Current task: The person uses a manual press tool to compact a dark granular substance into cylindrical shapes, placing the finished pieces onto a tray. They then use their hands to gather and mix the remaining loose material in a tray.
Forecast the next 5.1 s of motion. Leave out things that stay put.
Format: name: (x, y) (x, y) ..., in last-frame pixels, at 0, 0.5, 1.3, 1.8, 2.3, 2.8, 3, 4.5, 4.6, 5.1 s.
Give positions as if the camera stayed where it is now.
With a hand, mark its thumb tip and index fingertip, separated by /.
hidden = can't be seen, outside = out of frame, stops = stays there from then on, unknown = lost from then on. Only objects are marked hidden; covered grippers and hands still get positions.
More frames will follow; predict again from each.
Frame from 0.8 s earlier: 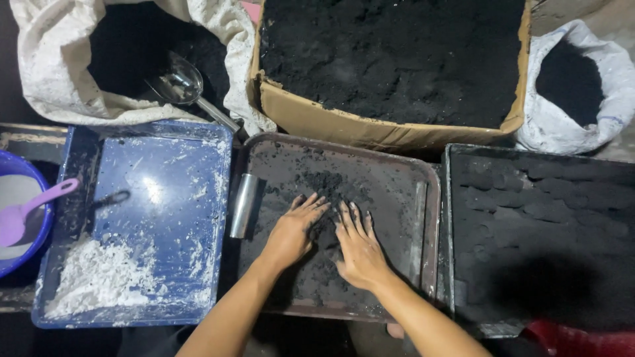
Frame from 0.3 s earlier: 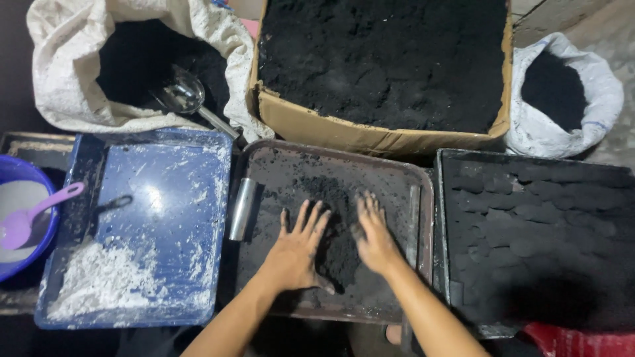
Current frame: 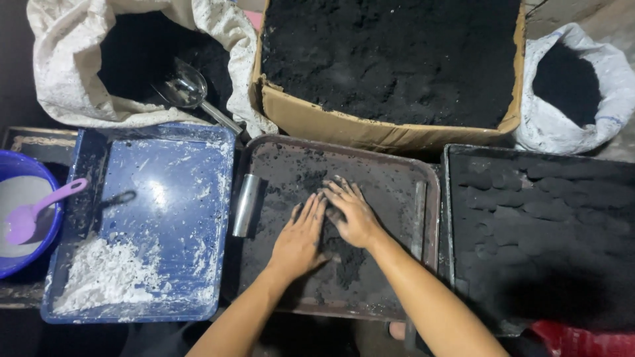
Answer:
left hand: (328, 260)/(323, 202) (315, 233)/(325, 210) (332, 254)/(315, 199) (342, 259)/(313, 191) (343, 241)/(332, 201) (314, 210)/(288, 181) (332, 225)/(325, 193) (314, 189)/(309, 169) (310, 184)/(301, 165) (324, 243)/(306, 200)
right hand: (326, 215)/(322, 191) (349, 235)/(333, 212) (319, 197)/(319, 171) (355, 208)/(350, 189) (342, 223)/(342, 197) (382, 211)/(395, 197) (348, 209)/(353, 190) (350, 168)/(345, 159) (333, 167)/(331, 161) (342, 206)/(338, 192)

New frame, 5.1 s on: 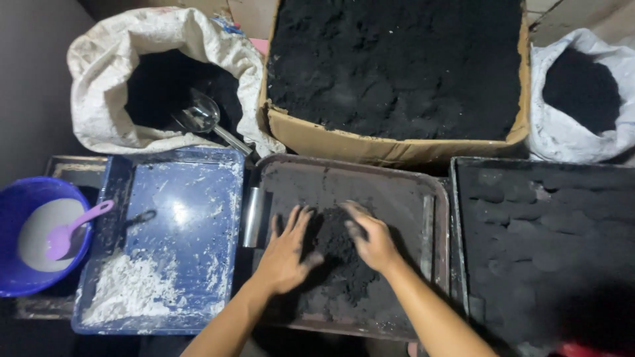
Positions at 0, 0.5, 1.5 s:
left hand: (327, 257)/(311, 215) (345, 288)/(323, 232) (327, 277)/(329, 220)
right hand: (346, 221)/(342, 207) (347, 258)/(370, 232) (340, 263)/(336, 226)

